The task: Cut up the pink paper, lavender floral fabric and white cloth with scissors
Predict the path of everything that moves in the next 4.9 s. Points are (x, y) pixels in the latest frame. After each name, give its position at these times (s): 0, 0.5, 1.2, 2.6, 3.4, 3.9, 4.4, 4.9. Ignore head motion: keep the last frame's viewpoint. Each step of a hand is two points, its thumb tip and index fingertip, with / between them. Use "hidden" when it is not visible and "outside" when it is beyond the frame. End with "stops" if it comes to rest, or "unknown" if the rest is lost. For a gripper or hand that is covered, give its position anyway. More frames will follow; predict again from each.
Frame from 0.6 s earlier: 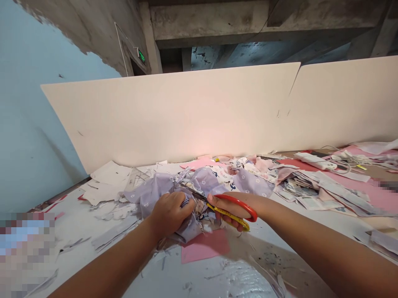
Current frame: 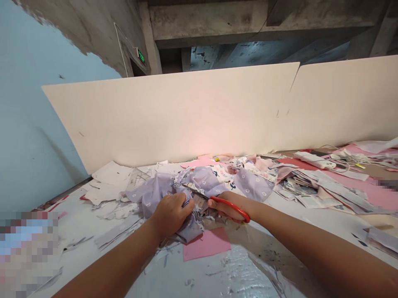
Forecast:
red and yellow scissors: (213, 202) (219, 195) (220, 200) (213, 202) (217, 203) (224, 198) (232, 204) (225, 189)
large lavender floral fabric: (185, 201) (183, 202) (184, 204) (183, 198) (182, 206) (180, 209) stops
left hand: (185, 206)/(189, 205) (178, 193)/(180, 189) (178, 187)/(182, 185) (184, 199)/(182, 194) (174, 191)/(180, 185) (173, 199)/(185, 193) (177, 200)/(189, 197) (186, 199)/(190, 190)
right hand: (207, 202)/(223, 215) (214, 189)/(219, 211) (211, 196)/(223, 216) (207, 202)/(221, 217) (209, 203)/(221, 221) (217, 189)/(230, 218) (221, 204)/(241, 221) (223, 176)/(229, 206)

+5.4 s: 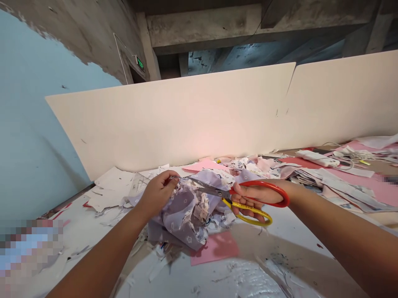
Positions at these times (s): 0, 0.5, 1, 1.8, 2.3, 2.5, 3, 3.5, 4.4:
red and yellow scissors: (233, 196) (238, 196) (237, 194) (232, 196) (229, 196) (225, 193) (211, 202) (210, 211) (209, 214)
left hand: (179, 178)/(180, 181) (188, 171)/(187, 177) (185, 174)/(184, 180) (185, 175)/(184, 180) (179, 170)/(181, 169) (180, 172)/(177, 171) (185, 187)/(185, 188) (178, 189)/(178, 191) (186, 204)/(190, 203)
right hand: (232, 182)/(237, 219) (231, 207)/(247, 211) (230, 201)/(242, 209) (227, 198)/(245, 213) (225, 192)/(235, 214) (221, 186)/(227, 214) (211, 191)/(209, 218) (217, 194)/(211, 231) (208, 204)/(220, 241)

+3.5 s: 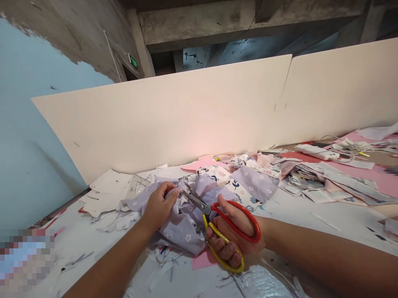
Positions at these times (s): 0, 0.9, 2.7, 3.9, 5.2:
red and yellow scissors: (211, 214) (210, 219) (221, 170) (230, 186) (230, 186)
large lavender floral fabric: (180, 219) (185, 213) (125, 198) (160, 209) (153, 154)
left hand: (177, 190)/(177, 192) (186, 206)/(190, 204) (125, 151)/(125, 151) (161, 172)/(159, 169) (118, 137)/(122, 136)
right hand: (218, 194)/(213, 234) (209, 206)/(224, 245) (225, 178)/(227, 175) (182, 172)/(185, 173) (178, 124)/(177, 118)

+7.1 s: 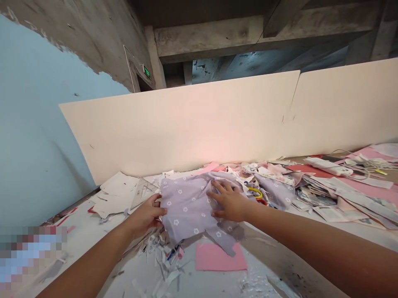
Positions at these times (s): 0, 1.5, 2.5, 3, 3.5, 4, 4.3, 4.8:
red and yellow scissors: (256, 196) (256, 196) (289, 141) (210, 200) (220, 186) (237, 196) (232, 201) (233, 199)
large lavender floral fabric: (190, 205) (198, 203) (209, 199) (202, 199) (202, 196) (209, 197) (216, 191) (216, 191)
small lavender floral fabric scrap: (224, 240) (224, 240) (224, 240) (224, 240) (224, 240) (224, 240) (218, 221) (220, 213)
left hand: (170, 208)/(166, 196) (163, 217)/(161, 213) (160, 211)/(159, 209) (210, 279)/(214, 262) (190, 251)/(196, 243) (183, 233)/(180, 240) (200, 231)/(215, 219) (209, 218)/(212, 222)
right hand: (213, 214)/(207, 193) (262, 194)/(255, 191) (304, 143)/(310, 148) (214, 213)/(214, 210) (219, 195)/(224, 195) (234, 211)/(238, 205) (226, 210)/(234, 210) (236, 220)/(236, 209)

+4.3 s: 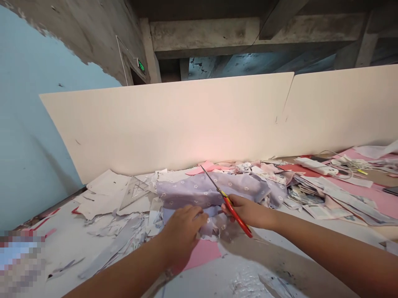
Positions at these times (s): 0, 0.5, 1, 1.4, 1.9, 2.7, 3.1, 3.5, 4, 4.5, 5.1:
red and yellow scissors: (227, 201) (227, 201) (232, 197) (232, 200) (231, 200) (215, 223) (212, 230) (215, 220) (217, 217) (227, 208) (220, 225)
small lavender floral fabric scrap: (213, 224) (213, 217) (208, 207) (210, 210) (216, 220) (199, 244) (200, 252) (202, 250) (206, 254) (207, 256) (216, 257)
pink paper rectangle: (200, 254) (200, 254) (200, 254) (200, 254) (200, 254) (200, 254) hidden hidden hidden (215, 239) (222, 280)
left hand: (193, 233)/(209, 220) (203, 219)/(205, 223) (192, 202)/(189, 207) (191, 203)/(191, 208) (214, 215)/(208, 220) (187, 246)/(178, 232) (184, 258)/(176, 243) (185, 242)/(177, 239) (195, 266)/(189, 250) (194, 261)/(191, 241) (202, 251)/(199, 262)
right hand: (220, 211)/(228, 210) (231, 221)/(230, 209) (230, 216)/(233, 207) (226, 217)/(231, 207) (222, 202)/(226, 209) (218, 241)/(219, 230) (218, 243)/(219, 237) (218, 234)/(221, 230) (219, 231)/(219, 224) (223, 219)/(226, 217) (224, 249)/(228, 242)

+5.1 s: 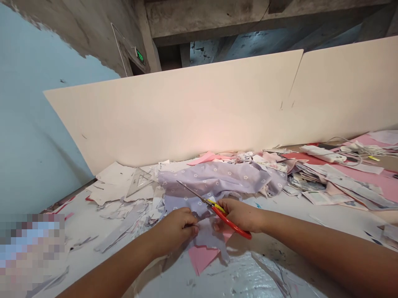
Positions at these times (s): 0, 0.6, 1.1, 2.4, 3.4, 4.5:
red and yellow scissors: (215, 209) (219, 207) (220, 188) (223, 202) (225, 210) (225, 203)
large lavender floral fabric: (211, 182) (211, 182) (209, 184) (201, 187) stops
small lavender floral fabric scrap: (208, 235) (130, 225) (125, 224) stops
left hand: (197, 230)/(195, 239) (129, 210)/(128, 206) (175, 218)/(181, 216) (170, 214)/(172, 218) (169, 215)/(171, 219) (168, 216)/(175, 214)
right hand: (218, 229)/(222, 223) (223, 215)/(229, 212) (214, 201)/(218, 197) (226, 212)/(241, 206) (228, 224)/(246, 216) (222, 207)/(237, 215)

